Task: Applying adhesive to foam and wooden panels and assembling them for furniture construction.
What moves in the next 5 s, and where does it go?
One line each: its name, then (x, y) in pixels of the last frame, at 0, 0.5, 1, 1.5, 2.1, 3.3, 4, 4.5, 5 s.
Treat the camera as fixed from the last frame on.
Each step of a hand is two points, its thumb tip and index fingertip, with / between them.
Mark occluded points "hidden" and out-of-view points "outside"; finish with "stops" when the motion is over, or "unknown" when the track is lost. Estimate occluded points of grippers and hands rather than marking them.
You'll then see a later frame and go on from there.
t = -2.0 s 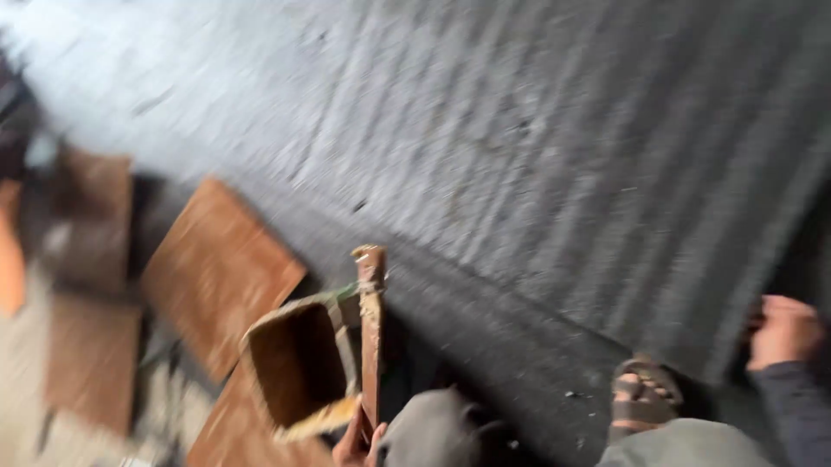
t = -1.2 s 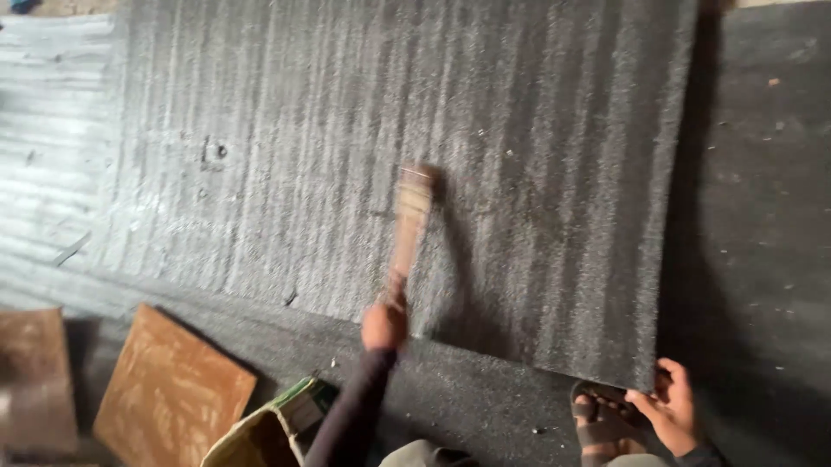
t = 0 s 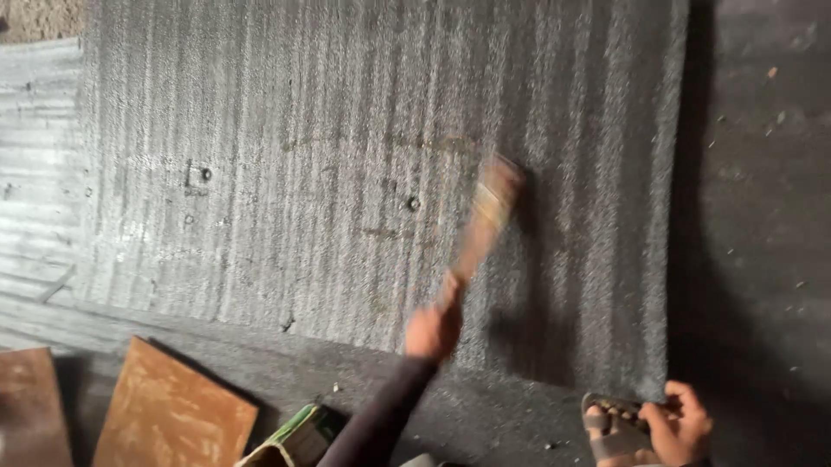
wooden glue spreader stick: (478, 236) (516, 245) (496, 394) (468, 373) (425, 376) (415, 394) (364, 379) (469, 340) (398, 350)
large dark grey foam sheet: (383, 182) (368, 185) (377, 203) (390, 222) (382, 214) (408, 226) (403, 235) (395, 228) (371, 207)
left hand: (452, 313)/(450, 281) (474, 307)/(483, 272) (450, 441)/(447, 417) (429, 439)/(419, 440) (374, 461)/(394, 409) outside/(412, 459) (396, 443)/(398, 453) (437, 409)/(421, 408) (401, 424)/(387, 430)
right hand: (650, 405)/(660, 389) (639, 393)/(649, 387) (636, 390)/(647, 389) (643, 395)/(654, 394) (649, 399)/(661, 402) (650, 393)/(668, 404) (654, 402)/(624, 396) (644, 395)/(638, 403) (630, 388)/(631, 396)

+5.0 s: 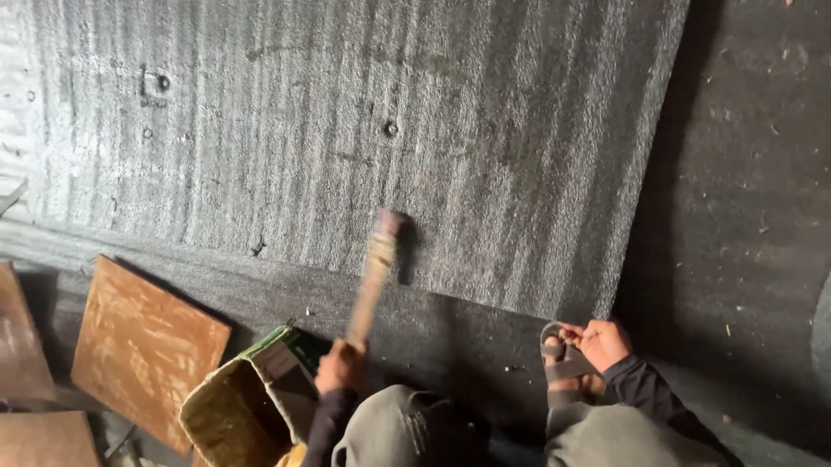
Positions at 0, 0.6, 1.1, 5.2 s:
wooden glue spreader stick: (371, 285) (487, 152) (367, 157) (251, 463)
large dark grey foam sheet: (351, 136) (355, 126) (354, 121) (331, 171)
left hand: (370, 352)/(356, 357) (465, 218)/(454, 234) (377, 213)/(373, 226) outside
right hand: (588, 331)/(588, 338) (584, 333)/(566, 332) (594, 332)/(585, 332) unknown

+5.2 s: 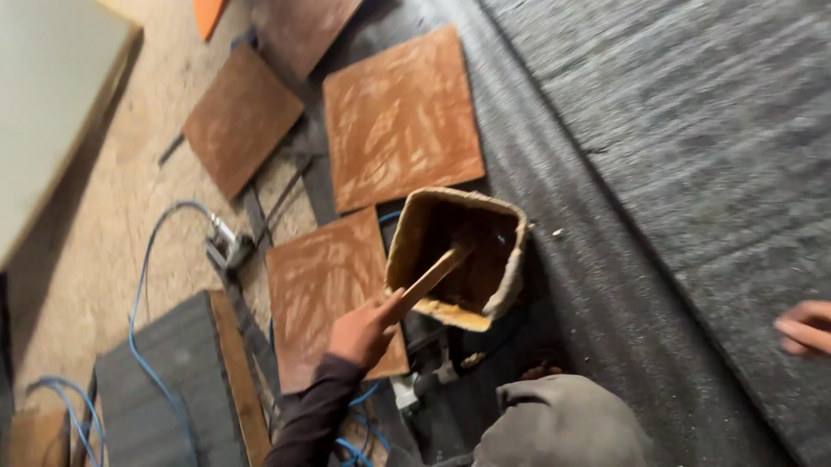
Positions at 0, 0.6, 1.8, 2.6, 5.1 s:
wooden glue spreader stick: (426, 283) (403, 311) (394, 317) outside hidden
square green glue tin: (457, 259) (457, 259) (458, 283) outside hidden
left hand: (389, 331)/(397, 293) (526, 382)/(530, 372) (487, 353)/(497, 344) outside (384, 210)/(403, 203)

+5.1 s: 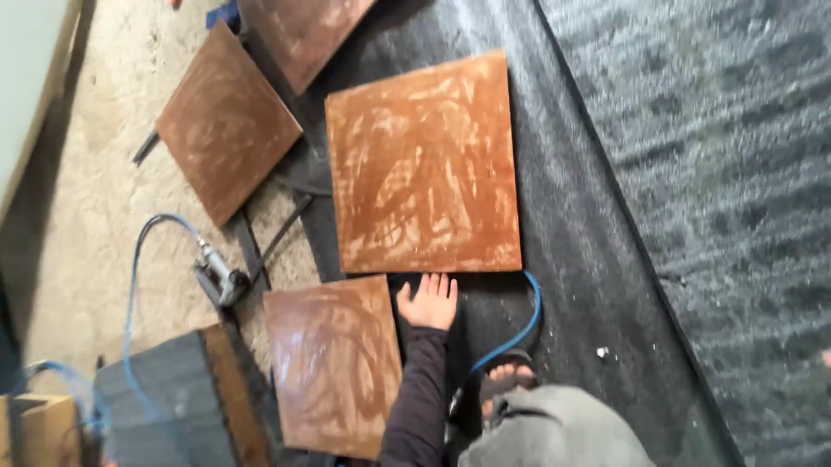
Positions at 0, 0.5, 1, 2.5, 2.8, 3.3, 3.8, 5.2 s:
square plywood panel with battens: (423, 169) (415, 147) (377, 129) hidden hidden hidden hidden outside
left hand: (406, 275)/(428, 259) (412, 211)/(421, 200) (351, 182)/(367, 164) unknown

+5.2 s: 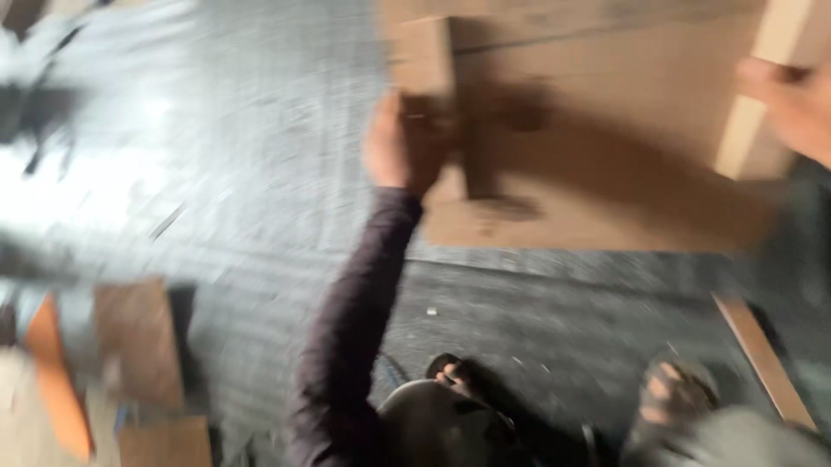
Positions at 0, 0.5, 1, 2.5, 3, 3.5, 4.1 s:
square plywood panel with battens: (584, 117) (116, 12) (50, 28) (264, 119) (271, 116) (267, 116) (251, 117)
left hand: (452, 113)/(425, 113) (111, 75)/(74, 88) outside (214, 124)/(213, 113) (216, 123)/(215, 113) (215, 126)/(215, 115) (184, 124)/(177, 113)

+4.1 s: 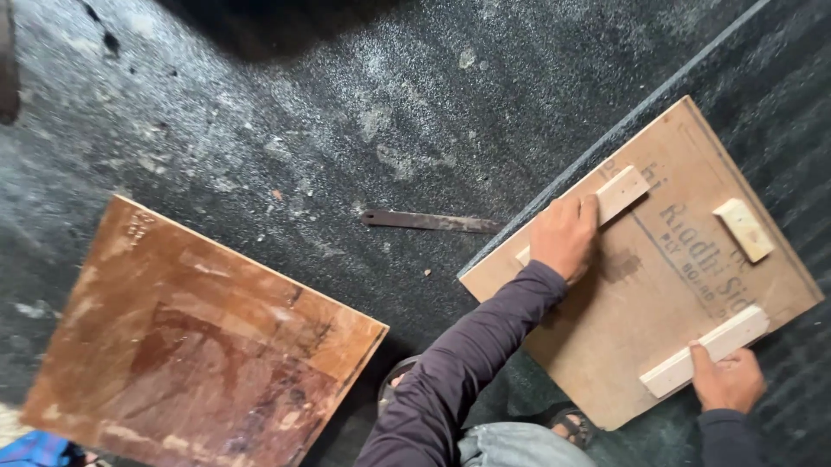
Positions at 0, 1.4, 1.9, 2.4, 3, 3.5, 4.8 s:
square plywood panel with battens: (643, 266) (626, 265) (620, 261) (617, 249) (619, 258) (618, 264) (615, 270)
left hand: (582, 224)/(589, 198) (574, 209)/(574, 198) (513, 289)/(511, 256) (456, 285)/(466, 256) (466, 273)/(473, 258) (593, 255)/(608, 204) (633, 170)/(639, 104)
right hand: (693, 346)/(713, 361) (691, 335)/(711, 355) (690, 334)/(709, 354) (696, 334)/(710, 350) (684, 321)/(703, 337) (679, 327)/(697, 340) (670, 331)/(688, 340)

